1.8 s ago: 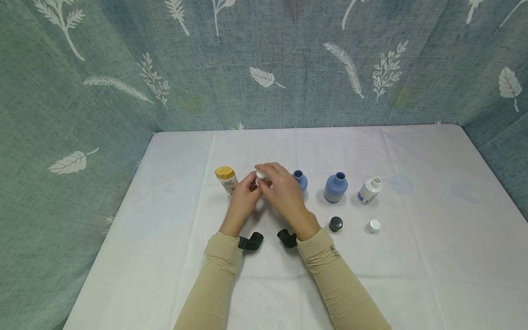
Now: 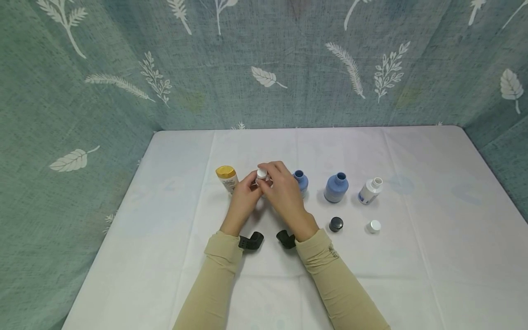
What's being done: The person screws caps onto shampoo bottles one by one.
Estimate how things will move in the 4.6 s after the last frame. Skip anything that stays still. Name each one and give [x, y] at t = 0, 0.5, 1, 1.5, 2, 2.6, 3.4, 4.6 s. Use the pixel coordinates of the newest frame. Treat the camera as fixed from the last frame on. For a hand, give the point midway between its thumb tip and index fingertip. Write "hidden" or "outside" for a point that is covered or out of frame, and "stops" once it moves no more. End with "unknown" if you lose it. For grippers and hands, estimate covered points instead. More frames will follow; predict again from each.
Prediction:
left hand: [258, 177] [257, 177] [257, 178] [257, 176] [258, 178] [257, 178] [254, 166] [283, 171]
right hand: [249, 174] [251, 173] [249, 174] [251, 173] [249, 173] [248, 172] [252, 161] [292, 205]

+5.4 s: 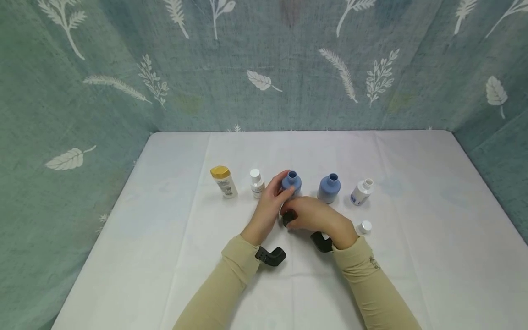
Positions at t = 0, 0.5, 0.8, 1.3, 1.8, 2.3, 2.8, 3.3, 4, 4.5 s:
black bottle cap: [289, 216] [299, 212] [303, 201] [299, 174] [293, 170] stops
right hand: [276, 220] [286, 212] [289, 199] [285, 173] [279, 169] [278, 171] stops

